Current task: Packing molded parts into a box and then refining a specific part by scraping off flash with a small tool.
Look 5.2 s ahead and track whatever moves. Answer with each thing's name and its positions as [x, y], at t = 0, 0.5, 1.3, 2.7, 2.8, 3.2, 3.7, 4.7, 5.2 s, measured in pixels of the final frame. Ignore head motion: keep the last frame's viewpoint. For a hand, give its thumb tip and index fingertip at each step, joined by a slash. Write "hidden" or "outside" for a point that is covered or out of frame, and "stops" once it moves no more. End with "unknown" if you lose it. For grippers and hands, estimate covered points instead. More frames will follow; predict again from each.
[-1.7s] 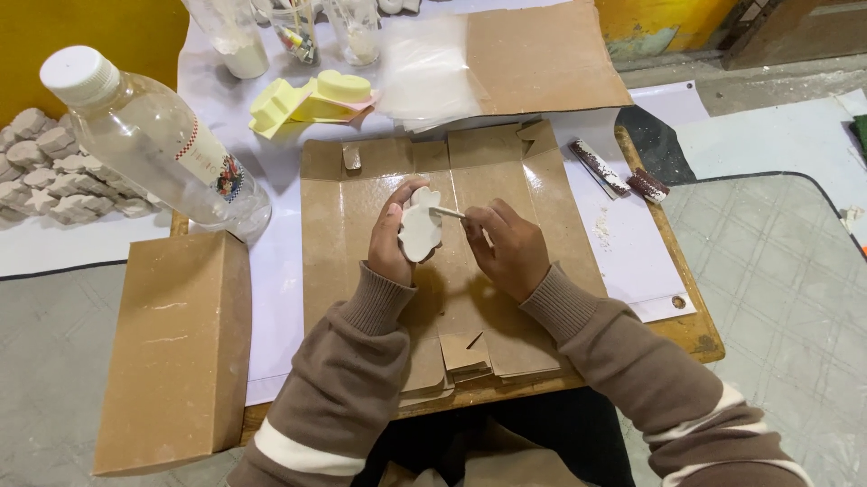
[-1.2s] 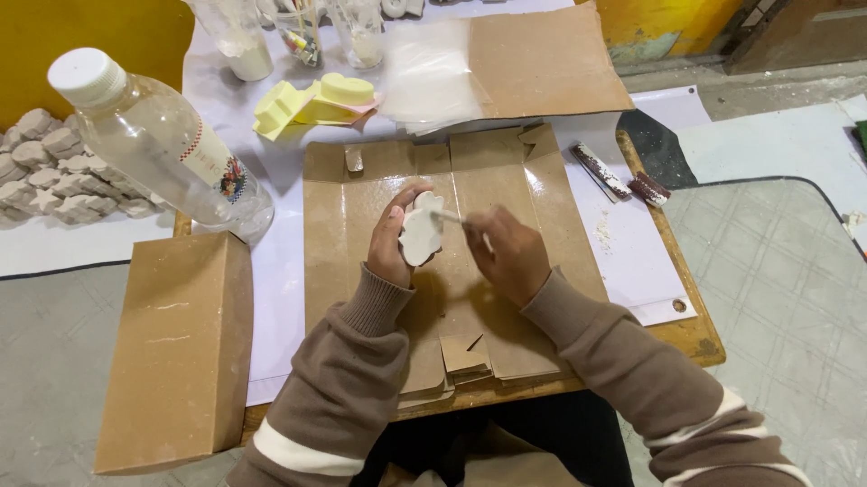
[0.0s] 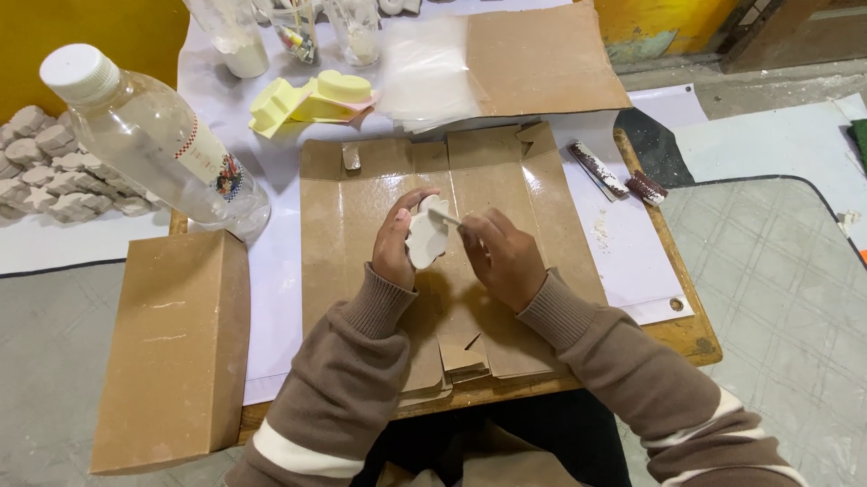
small flat scraping stick: [448, 221] [456, 205] [458, 205] [442, 222] [433, 243] [442, 220] [438, 225] [421, 254] [445, 218]
left hand: [396, 214]/[428, 192] [396, 212]/[427, 190] [397, 212]/[427, 191] [393, 209]/[420, 189] [393, 210]/[420, 190] [393, 212]/[421, 191] [395, 212]/[424, 194] [382, 206]/[412, 182] [385, 208]/[418, 183]
right hand: [468, 230]/[466, 227] [471, 222]/[472, 217] [471, 224]/[470, 221] [459, 236]/[454, 233] [451, 248]/[447, 245] [455, 237]/[449, 235] [455, 239]/[447, 234] [450, 254]/[436, 249] [464, 232]/[455, 228]

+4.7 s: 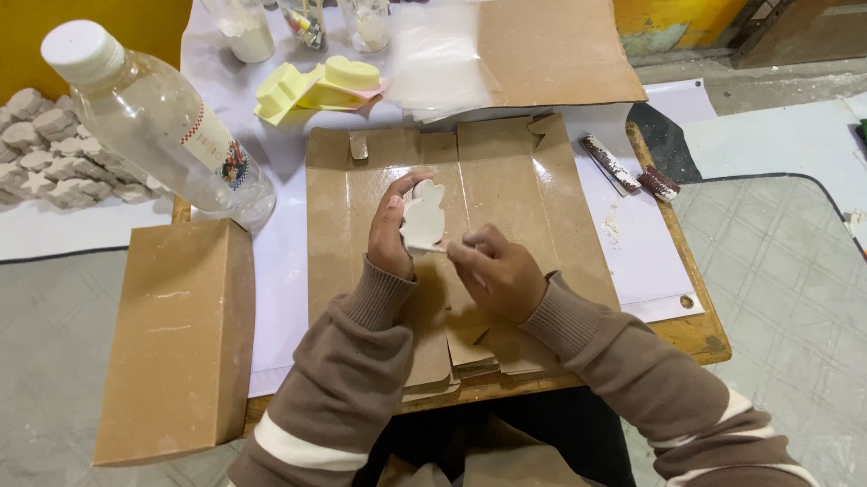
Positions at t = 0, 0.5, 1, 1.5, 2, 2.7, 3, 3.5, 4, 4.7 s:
white bunny-shaped plaster piece: [424, 216] [427, 222] [429, 223] [429, 223] [438, 234] stops
small flat scraping stick: [431, 248] [455, 211] [468, 196] [463, 194] [465, 212] [466, 219] stops
left hand: [392, 198]/[423, 173] [396, 200]/[430, 175] [401, 200]/[437, 179] [404, 200]/[441, 178] [422, 205]/[462, 192] stops
right hand: [460, 248]/[446, 243] [474, 226]/[465, 221] [489, 211]/[486, 205] [483, 208]/[480, 204] [491, 199]/[482, 204] [495, 200]/[484, 205] [496, 200]/[483, 207] stops

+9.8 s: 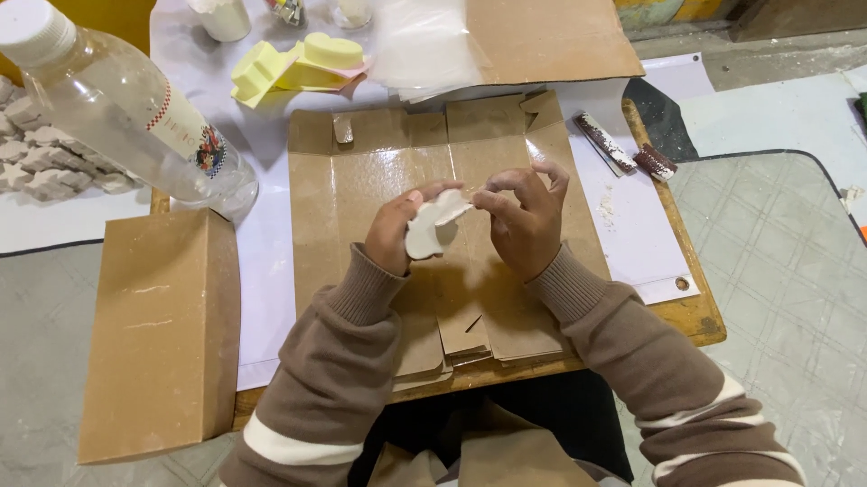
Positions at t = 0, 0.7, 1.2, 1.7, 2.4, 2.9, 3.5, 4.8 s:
white bunny-shaped plaster piece: [435, 225] [423, 218] [420, 214] [416, 212] [419, 207] [414, 204] stops
small flat scraping stick: [457, 212] [449, 196] [446, 200] [431, 227] [438, 204] [422, 224] stops
left hand: [406, 190]/[445, 170] [401, 190]/[441, 169] [397, 189]/[436, 167] [392, 186]/[431, 162] [392, 183]/[429, 162] [387, 184]/[415, 163] [384, 182]/[410, 161] [387, 181]/[414, 152]
right hand: [484, 184]/[473, 198] [473, 205]/[465, 203] [470, 209]/[463, 207] [459, 230]/[450, 228] [456, 221]/[453, 218] [451, 228]/[445, 226] stops

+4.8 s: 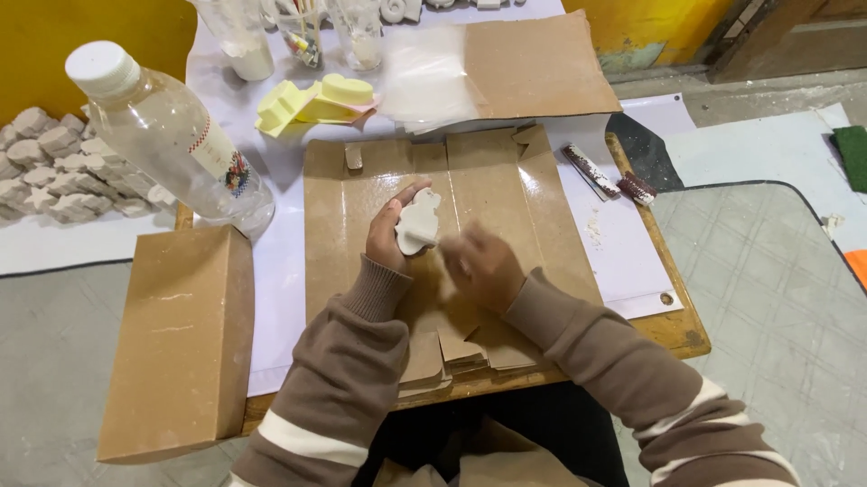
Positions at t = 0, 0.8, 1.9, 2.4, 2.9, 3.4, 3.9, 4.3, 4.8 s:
white bunny-shaped plaster piece: [419, 221] [422, 229] [424, 224] [414, 216] [410, 219] [413, 215] [436, 218] stops
small flat scraping stick: [425, 239] [434, 220] [473, 183] [444, 215] [423, 236] [448, 207] stops
left hand: [395, 203]/[419, 178] [395, 206]/[425, 184] [402, 204]/[434, 178] [389, 201]/[406, 179] [389, 212]/[399, 187] [390, 206]/[405, 176] [430, 221]/[435, 190] [439, 219]/[439, 184] [449, 229]/[434, 177]
right hand: [448, 248]/[443, 248] [450, 240]/[445, 237] [487, 197]/[484, 191] [463, 225]/[459, 217] [443, 249]/[437, 244] [467, 220]/[463, 216] [475, 208]/[470, 201] [477, 206]/[472, 199] [473, 213]/[470, 207]

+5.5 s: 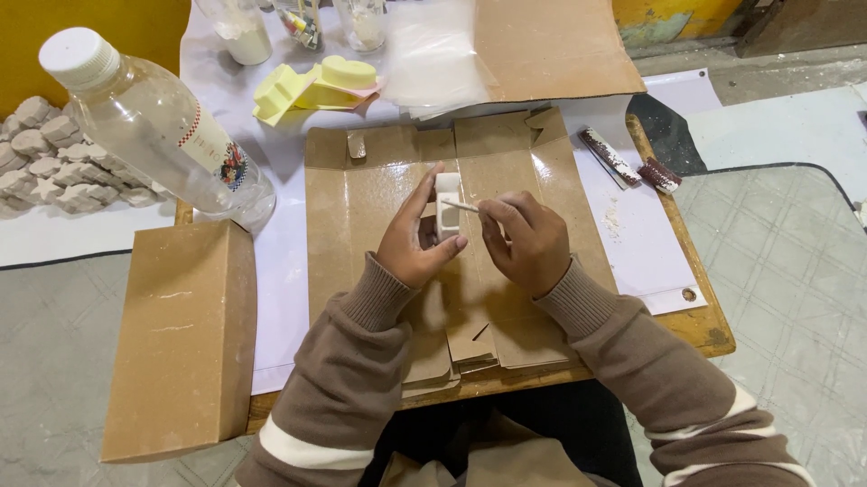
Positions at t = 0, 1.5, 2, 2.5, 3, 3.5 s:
small flat scraping stick: [462, 206] [457, 219] [454, 212] [454, 220] [454, 223] [485, 198]
left hand: [461, 237]/[435, 161] [464, 240]/[441, 163] [466, 251]/[450, 172] [465, 246]/[445, 171] [465, 244]/[444, 171] [458, 244]/[444, 181]
right hand: [485, 210]/[478, 204] [478, 220]/[472, 213] [483, 214]/[470, 212] [480, 221]/[469, 219] [481, 224]/[467, 221] [498, 214]/[489, 192]

